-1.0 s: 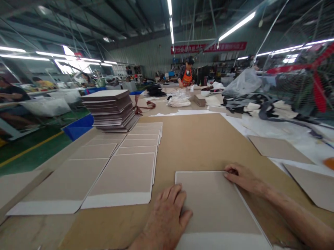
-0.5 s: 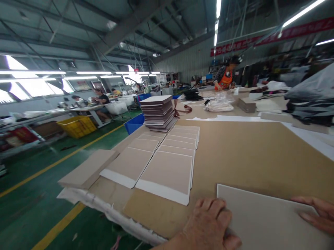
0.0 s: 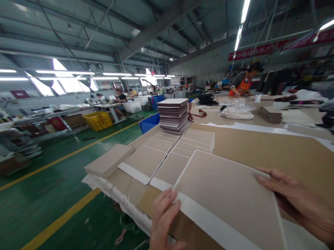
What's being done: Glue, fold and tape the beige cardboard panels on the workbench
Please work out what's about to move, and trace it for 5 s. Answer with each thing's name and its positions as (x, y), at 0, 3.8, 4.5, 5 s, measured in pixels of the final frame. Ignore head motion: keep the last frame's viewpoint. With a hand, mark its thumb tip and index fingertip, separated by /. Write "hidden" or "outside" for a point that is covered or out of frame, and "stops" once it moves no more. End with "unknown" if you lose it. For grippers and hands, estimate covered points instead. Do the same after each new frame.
beige panel with white border: (227, 201) (170, 183) stops

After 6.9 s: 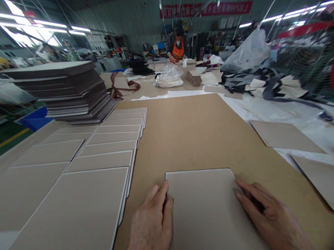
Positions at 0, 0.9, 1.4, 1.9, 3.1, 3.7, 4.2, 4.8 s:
white backing board: (209, 215) (209, 215) (209, 215) (209, 215) (210, 213) (207, 204) (210, 190) (202, 147)
beige cardboard sheet: (209, 214) (210, 210) (206, 212) (212, 217) (213, 216) (210, 204) (211, 190) (204, 143)
left hand: (168, 197)/(169, 184) (167, 198)/(168, 183) (168, 199)/(170, 184) (167, 209)/(183, 193) unknown
right hand: (237, 194)/(234, 184) (239, 193)/(235, 184) (238, 195)/(236, 184) (232, 201)/(209, 186) (258, 220)/(248, 190) (228, 228)/(209, 214) (218, 209)/(202, 177) (301, 197)/(282, 180)

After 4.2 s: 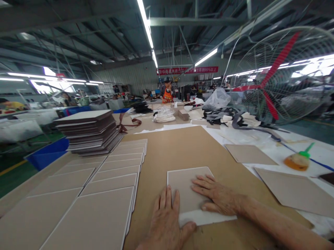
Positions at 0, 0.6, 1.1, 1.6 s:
white backing board: (196, 194) (190, 165) (187, 150) (186, 152)
beige cardboard sheet: (193, 189) (190, 162) (187, 147) (187, 150)
beige cardboard sheet: (297, 192) (297, 192) (297, 192) (290, 188)
left hand: (192, 223)/(178, 193) (187, 181)/(177, 165) (190, 164)/(185, 152) (230, 210)/(228, 192)
right hand: (204, 212)/(192, 189) (253, 192)/(245, 184) (333, 230)/(319, 223) (313, 206)/(304, 207)

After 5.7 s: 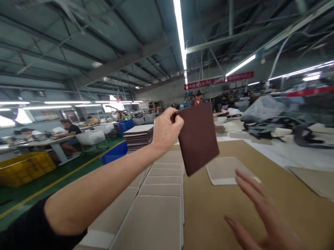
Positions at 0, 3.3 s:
beige cardboard sheet: (316, 183) outside
white boards with dark brown backing: (198, 138) outside
left hand: (177, 117)/(180, 118) (242, 224)/(238, 233)

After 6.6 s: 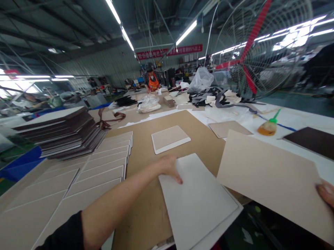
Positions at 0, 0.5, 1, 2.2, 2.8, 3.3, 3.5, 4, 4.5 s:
beige cardboard sheet: hidden hidden (261, 147) (208, 163) (195, 195) (194, 193) (193, 190) (192, 186) (192, 184)
white boards with dark brown backing: (197, 201) (185, 189) (192, 187) (194, 201) (195, 194) stops
left hand: (182, 186)/(180, 168) (166, 182)/(160, 178) (162, 185)/(156, 176) (170, 210)/(156, 186) (155, 191)/(161, 183) (160, 185)/(163, 181) (160, 181)/(164, 176) (161, 178)/(165, 177) (162, 180)/(163, 175)

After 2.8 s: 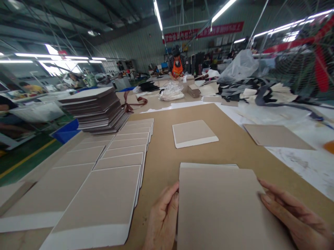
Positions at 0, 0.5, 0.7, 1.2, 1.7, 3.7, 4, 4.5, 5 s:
beige cardboard sheet: (224, 212) (221, 207) (219, 201) (217, 195) (216, 193) (214, 187) (213, 194) (213, 195) (214, 192)
left hand: (178, 193)/(182, 184) (181, 184)/(184, 180) (181, 180)/(184, 174) (182, 177)/(185, 175) (182, 179)/(183, 172) (183, 180)/(183, 171) (182, 179)/(183, 171) (187, 190)/(199, 182) (195, 214)/(194, 189)
right hand: (262, 197)/(260, 183) (255, 194)/(255, 183) (250, 186)/(250, 176) (247, 190)/(248, 178) (245, 190)/(246, 180) unknown

